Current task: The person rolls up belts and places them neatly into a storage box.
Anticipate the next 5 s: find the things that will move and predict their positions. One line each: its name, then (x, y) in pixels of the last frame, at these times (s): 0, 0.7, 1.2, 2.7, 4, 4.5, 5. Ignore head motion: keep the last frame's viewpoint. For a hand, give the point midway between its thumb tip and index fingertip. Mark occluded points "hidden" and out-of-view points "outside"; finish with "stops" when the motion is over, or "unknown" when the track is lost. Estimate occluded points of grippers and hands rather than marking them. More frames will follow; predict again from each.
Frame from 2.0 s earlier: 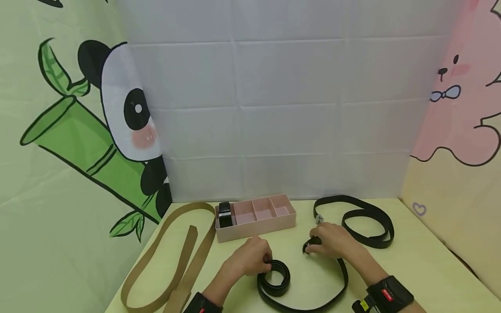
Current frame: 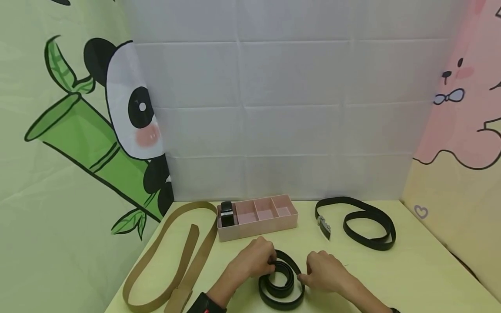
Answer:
right hand: (295, 277) (287, 263) (285, 263) (282, 268) (280, 264) (278, 263) (279, 305)

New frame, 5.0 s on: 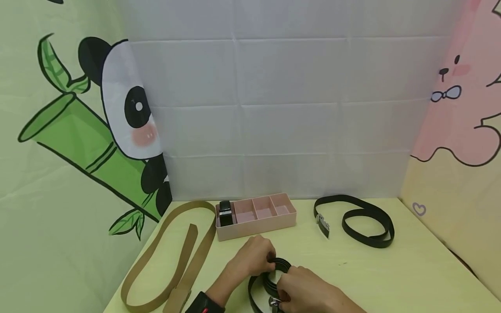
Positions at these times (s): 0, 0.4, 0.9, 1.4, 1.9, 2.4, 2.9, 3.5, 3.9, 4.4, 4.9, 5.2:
black belt with dark buckle: (272, 281) (278, 282) (278, 281) (278, 281) (277, 283) (278, 281) (279, 280) (281, 283) (290, 259) (288, 253) (287, 251) (285, 247)
right hand: (278, 304) (304, 283) (293, 256) (283, 254) (292, 277) (294, 269) (286, 268) (284, 271) (288, 247) (282, 238) (282, 236) (282, 233)

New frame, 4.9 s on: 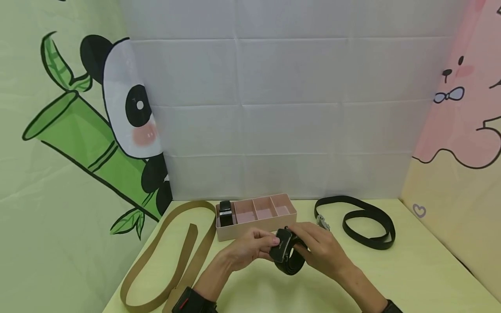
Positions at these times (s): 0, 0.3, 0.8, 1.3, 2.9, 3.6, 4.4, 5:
black belt with dark buckle: (288, 250) (286, 246) (277, 223) (254, 194) (246, 207) stops
black belt with silver buckle: (359, 221) (359, 221) (359, 221) (359, 221) (359, 221) (359, 221) (358, 222) (344, 247)
left hand: (275, 243) (274, 240) (267, 225) (244, 196) (237, 210) (257, 214) (318, 234) (299, 272)
right hand: (283, 236) (283, 233) (274, 224) (251, 197) (240, 213) (278, 221) (358, 246) (346, 281)

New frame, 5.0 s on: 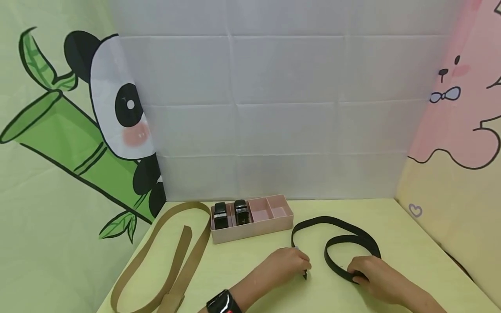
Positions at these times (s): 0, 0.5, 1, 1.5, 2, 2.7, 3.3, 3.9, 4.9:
black belt with silver buckle: (341, 245) (301, 265) (279, 267) (279, 269) (279, 267) (281, 270) (295, 274) (305, 274) (310, 280)
left hand: (296, 271) (250, 290) (234, 286) (286, 298) (290, 295) (281, 293) (273, 297) (275, 307) outside
right hand: (343, 279) (302, 308) (288, 298) (302, 294) (293, 291) (312, 297) (346, 280) (348, 278) outside

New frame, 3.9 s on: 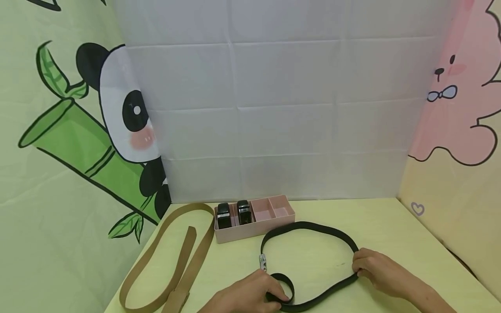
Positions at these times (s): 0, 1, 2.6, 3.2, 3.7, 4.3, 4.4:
black belt with silver buckle: (305, 270) (310, 275) (295, 262) (295, 260) (294, 257) (289, 265) (289, 267)
left hand: (277, 302) (297, 312) outside (283, 279) (278, 279) (266, 280) (265, 281)
right hand: (349, 275) (298, 309) (301, 285) (293, 281) (279, 295) outside (311, 303)

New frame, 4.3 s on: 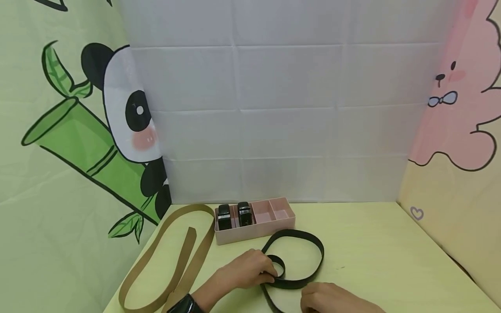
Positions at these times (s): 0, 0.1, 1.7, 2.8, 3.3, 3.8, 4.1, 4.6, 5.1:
black belt with silver buckle: (290, 267) (290, 270) (288, 276) (308, 282) (308, 284) (305, 287) (303, 287) (297, 277) (298, 272)
left hand: (266, 282) (265, 283) (268, 280) (267, 283) (268, 289) (276, 294) (277, 295) (282, 297) (282, 297)
right hand: outside (311, 306) (283, 306) (340, 282) (340, 280) (315, 234) (303, 241) (253, 255) (294, 240)

